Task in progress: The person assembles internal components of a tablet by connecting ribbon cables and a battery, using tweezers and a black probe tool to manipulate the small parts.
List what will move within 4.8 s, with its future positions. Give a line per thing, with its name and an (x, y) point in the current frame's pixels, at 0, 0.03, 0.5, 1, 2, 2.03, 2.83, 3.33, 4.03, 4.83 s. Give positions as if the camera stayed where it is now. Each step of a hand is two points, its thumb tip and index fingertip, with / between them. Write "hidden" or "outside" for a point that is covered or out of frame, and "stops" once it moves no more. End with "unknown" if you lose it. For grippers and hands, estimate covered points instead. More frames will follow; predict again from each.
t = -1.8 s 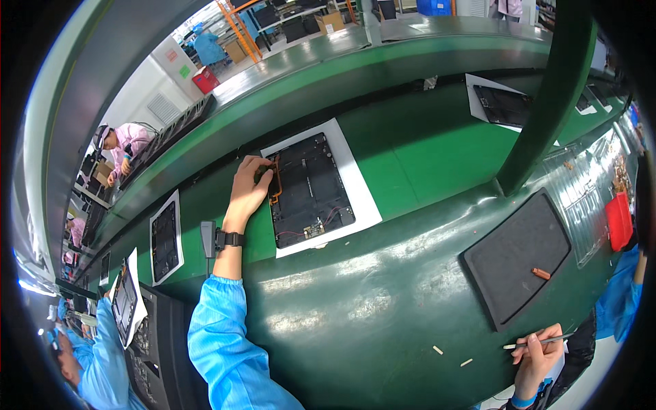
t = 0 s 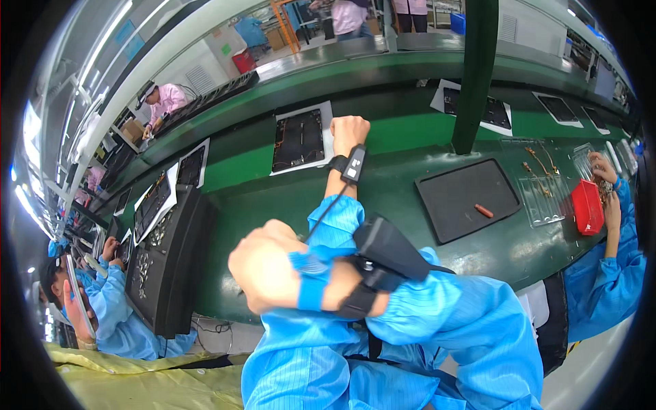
black tablet chassis on white sheet: (490, 110) (490, 110) (490, 110) (490, 110) (476, 117) (473, 116) (406, 139) (387, 218) (398, 246) (405, 241)
black probe tool: (250, 287) (245, 286) (243, 221) (249, 342) (558, 265) (558, 261) (557, 163) (610, 215) (513, 220) (388, 220)
orange ribbon cable: (544, 189) (544, 189) (544, 189) (544, 189) (544, 189) (544, 189) (546, 168) (573, 211) (408, 220) (381, 236)
left hand: (360, 127)/(360, 133) (359, 126)/(359, 132) (332, 145)/(331, 143) (325, 140)/(320, 142) (425, 110)/(412, 107) (425, 110)/(413, 108) (365, 164)/(367, 161) (393, 284)/(403, 268) (363, 208)/(363, 197) (350, 214)/(354, 210)
right hand: (279, 283)/(280, 276) (272, 279)/(270, 272) (255, 214)/(261, 203) (271, 295)/(293, 293) (549, 254)/(541, 268) (550, 250)/(544, 264) (550, 172)/(555, 167) (591, 203)/(596, 194) (414, 226)/(424, 233) (378, 227)/(388, 235)

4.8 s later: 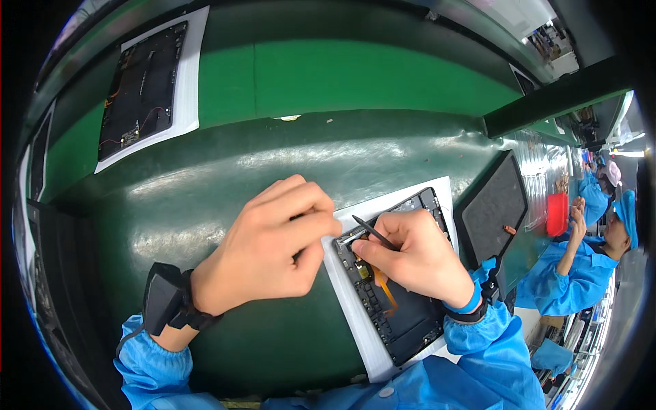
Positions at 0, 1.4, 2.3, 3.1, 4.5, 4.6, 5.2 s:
black probe tool: (376, 234) (400, 306) (395, 305) (390, 281) (460, 299) (414, 309) (370, 336)
orange ribbon cable: (380, 280) (372, 272) (367, 270) (368, 273) (370, 264) stops
left hand: (312, 233)/(325, 233) (322, 279)/(342, 262) (316, 273)/(332, 258) (312, 269)/(347, 245) (332, 321)/(366, 306) (334, 318)/(368, 301) (340, 305)/(363, 293)
right hand: (359, 247)/(377, 259) (382, 317)/(388, 315) (379, 308)/(382, 310) (374, 291)/(387, 311) (462, 301)/(456, 284) (421, 313)/(411, 296) (388, 318)/(381, 310)

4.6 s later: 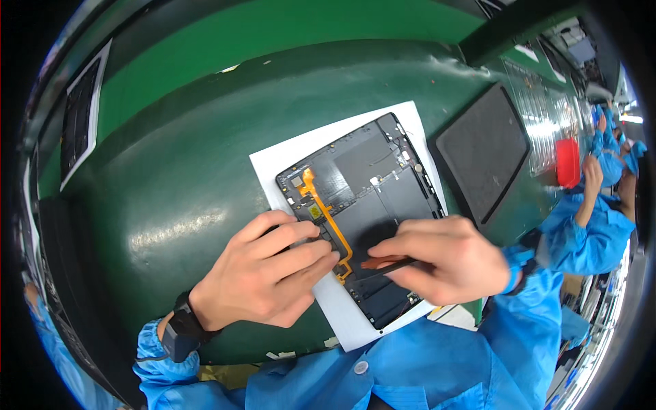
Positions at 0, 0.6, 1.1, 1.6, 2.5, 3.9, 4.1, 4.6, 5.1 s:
black probe tool: (387, 270) (342, 303) (392, 256) (519, 187) (417, 237) (407, 254) (403, 255) (411, 267) (470, 178)
left hand: (298, 281)/(332, 260) (305, 266)/(328, 252) (294, 261)/(320, 248) (316, 274)/(341, 264) (329, 268)/(337, 258) (327, 270)/(332, 256) (328, 271)/(333, 254) (327, 271)/(334, 255) (309, 173)/(311, 152)
right hand: (397, 276)/(382, 253) (363, 281)/(352, 271) (378, 255)/(373, 246) (556, 161)/(517, 158) (379, 249)/(391, 245) (370, 261)/(379, 267) (372, 256)/(384, 260) (370, 273)/(380, 277) (457, 168)/(462, 166)

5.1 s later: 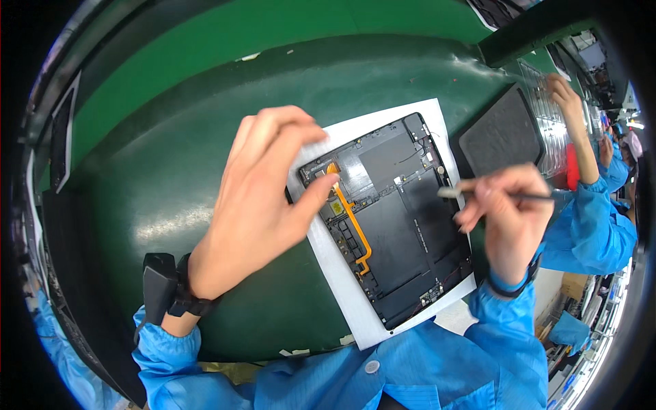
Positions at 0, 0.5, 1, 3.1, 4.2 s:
black tablet chassis on white sheet: (390, 220) (377, 185) (234, 15) outside outside
black tablet chassis on white sheet: (494, 11) (494, 11) (494, 11) outside (450, 156)
black probe tool: (497, 195) (506, 172) (460, 169) hidden hidden
orange ribbon cable: (353, 219) (317, 158) hidden outside outside
orange ribbon cable: hidden (558, 120) (558, 120) hidden (545, 75)
left hand: (327, 183)/(330, 160) (300, 94)/(292, 92) outside (386, 11)/(389, 3) (465, 298)/(466, 232)
right hand: (484, 183)/(489, 181) (472, 161)/(469, 153) (447, 167)/(436, 161) unknown

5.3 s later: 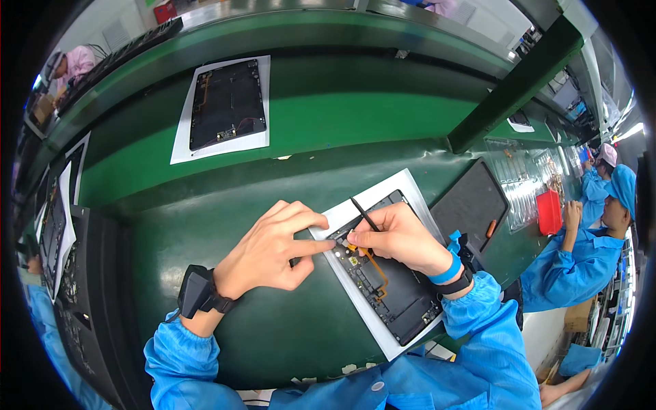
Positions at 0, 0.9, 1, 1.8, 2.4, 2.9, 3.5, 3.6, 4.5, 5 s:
black probe tool: (366, 216) (354, 201) (354, 200) (357, 204) (360, 207) (369, 224) (355, 215) (355, 228) (379, 259) hidden
orange ribbon cable: (375, 266) (381, 255) (382, 254) (382, 247) (383, 242) (367, 252) (359, 239) (358, 233) (375, 246) (385, 253)
left hand: (302, 256)/(330, 246) (329, 243)/(355, 233) (347, 237)/(378, 228) (520, 262)/(551, 249) (320, 225)/(333, 217) (319, 235)/(333, 228) (313, 247)/(333, 239) (309, 252)/(331, 244) (313, 252)/(344, 245) (306, 241)/(342, 234)
right hand: (350, 237)/(353, 246) (340, 223)/(337, 230) (342, 220)/(339, 228) (364, 210)/(361, 221) (348, 224)/(348, 231) (350, 238)/(357, 246) (348, 239)/(365, 245) (352, 246)/(369, 253) (366, 272)/(370, 275) (571, 186)/(574, 187)

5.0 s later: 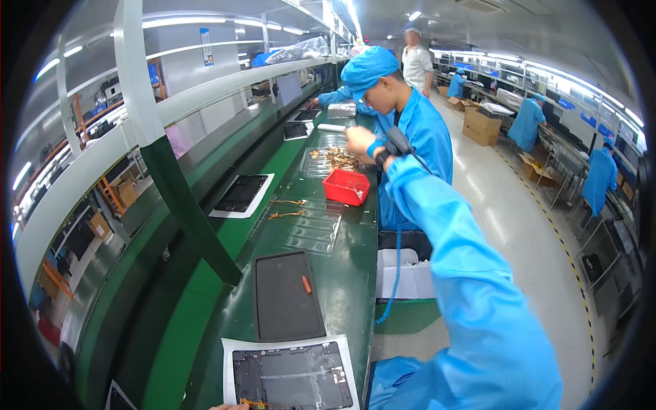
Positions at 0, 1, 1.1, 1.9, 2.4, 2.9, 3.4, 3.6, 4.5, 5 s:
black probe tool: hidden hidden hidden (307, 361) (289, 385) (296, 377) (303, 369) (305, 371) (312, 373) (311, 373)
orange ribbon cable: (256, 404) (256, 404) (256, 404) (256, 404) (259, 386) (262, 383) (265, 380) (261, 383) (263, 379) (264, 378)
left hand: outside/(247, 406) outside outside/(241, 406) outside/(243, 403) outside/(262, 392) (265, 407)/(266, 390) (262, 405)/(262, 389) (266, 407)/(265, 390) (270, 403)/(265, 388) (274, 407)/(266, 386)
right hand: (345, 144)/(348, 140) (346, 113)/(351, 109) (349, 113)/(354, 109) (308, 370)/(315, 363) (293, 392)/(308, 385) (298, 399)/(309, 392) (297, 382)/(313, 382) (299, 382)/(314, 384) (307, 381)/(318, 381) (307, 381)/(317, 382)

